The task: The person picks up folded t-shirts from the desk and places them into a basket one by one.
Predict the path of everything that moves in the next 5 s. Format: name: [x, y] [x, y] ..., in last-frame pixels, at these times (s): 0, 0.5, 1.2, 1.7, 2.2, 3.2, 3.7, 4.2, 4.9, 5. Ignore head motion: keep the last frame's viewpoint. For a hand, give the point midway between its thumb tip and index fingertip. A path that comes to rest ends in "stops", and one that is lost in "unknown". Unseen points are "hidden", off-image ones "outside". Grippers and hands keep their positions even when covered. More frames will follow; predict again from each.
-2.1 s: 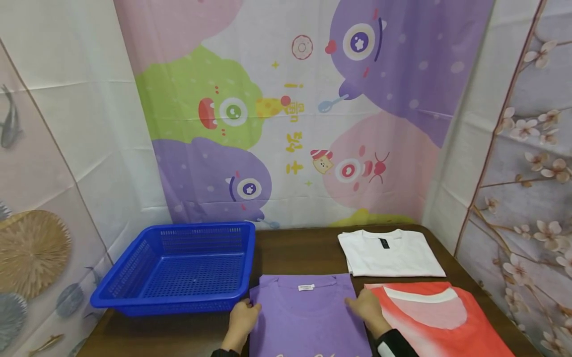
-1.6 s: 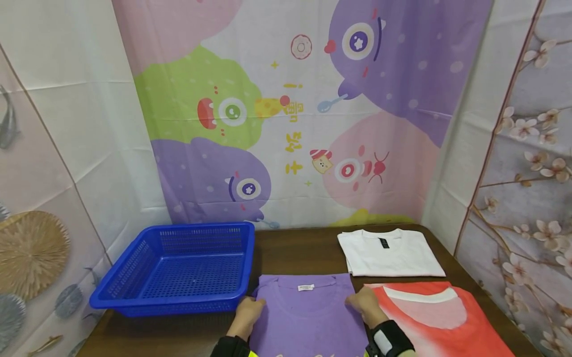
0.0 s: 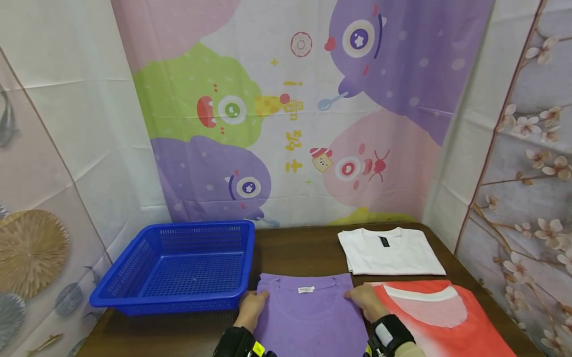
folded purple t-shirt: [308, 320] [310, 319] [315, 317] [312, 316] [309, 317] [272, 309] [249, 297] [234, 282] [196, 252] [189, 249]
left hand: [261, 288] [266, 284] [272, 281] [266, 285] [260, 289] [215, 274] [195, 269] [179, 256] [142, 224] [135, 220]
right hand: [342, 290] [340, 289] [343, 285] [345, 287] [349, 289] [318, 277] [297, 268] [285, 254] [254, 231] [249, 230]

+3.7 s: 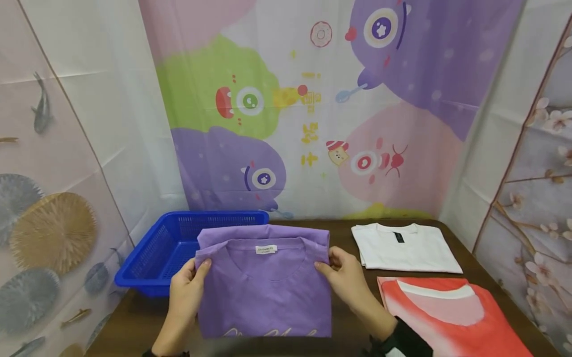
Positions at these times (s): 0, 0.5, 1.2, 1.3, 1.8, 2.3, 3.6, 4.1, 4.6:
folded purple t-shirt: [265, 285] [250, 270] [215, 240] [208, 236] [187, 220] [187, 228] [192, 249] [201, 249] [208, 249]
left hand: [213, 255] [198, 242] [164, 210] [158, 207] [136, 193] [140, 206] [147, 241] [158, 240] [172, 238]
right hand: [312, 259] [300, 246] [271, 222] [265, 221] [246, 209] [244, 218] [240, 242] [253, 243] [272, 243]

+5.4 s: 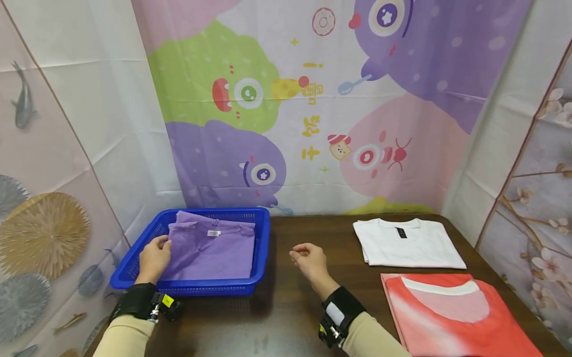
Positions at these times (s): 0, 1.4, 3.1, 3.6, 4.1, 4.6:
left hand: [171, 236] [228, 273] unknown
right hand: [288, 249] [303, 252] [320, 258] [323, 260] [329, 262] [344, 267]

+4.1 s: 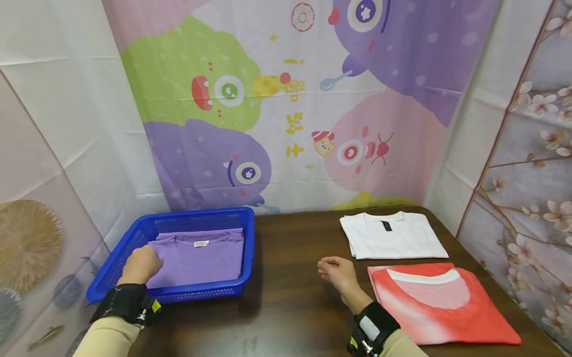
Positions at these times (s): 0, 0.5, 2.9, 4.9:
folded red and white t-shirt: [436, 302] [436, 302] [436, 302] [391, 313]
right hand: [315, 259] [330, 263] [493, 324] [421, 307]

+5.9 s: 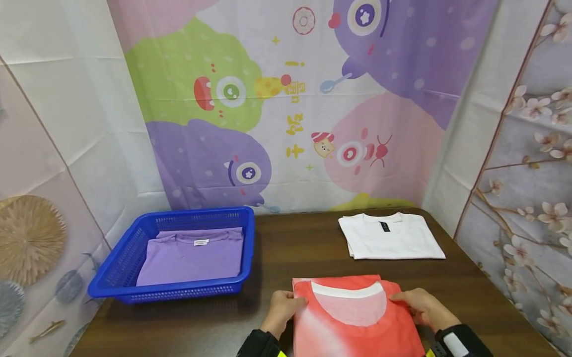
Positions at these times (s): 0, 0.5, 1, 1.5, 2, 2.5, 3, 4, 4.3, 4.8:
folded red and white t-shirt: [354, 319] [341, 321] [315, 324] [315, 324] [315, 323] [314, 321] [306, 322] [259, 317] [244, 308] [218, 286]
left hand: [301, 295] [287, 295] [263, 302] [265, 299] [267, 296] [265, 296] [254, 300] [204, 299] [190, 290] [166, 266]
right hand: [383, 294] [367, 299] [345, 304] [345, 302] [347, 298] [347, 297] [342, 300] [303, 300] [291, 291] [269, 270]

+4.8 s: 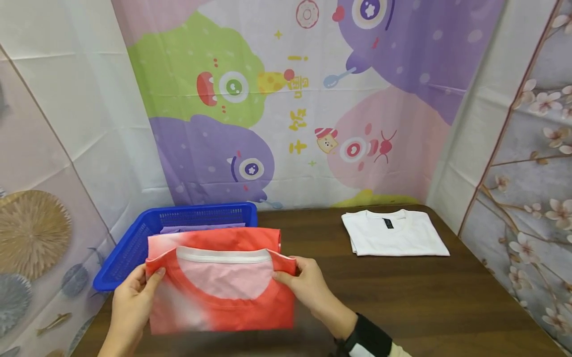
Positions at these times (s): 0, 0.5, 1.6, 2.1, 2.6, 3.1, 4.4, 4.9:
folded red and white t-shirt: [221, 282] [200, 259] [174, 234] [177, 245] [177, 251] [178, 250] [192, 254] [192, 255]
left hand: [170, 261] [147, 238] [125, 219] [131, 234] [132, 246] [135, 248] [150, 243] [147, 258]
right hand: [271, 266] [254, 245] [228, 223] [229, 236] [229, 248] [236, 247] [279, 254] [283, 257]

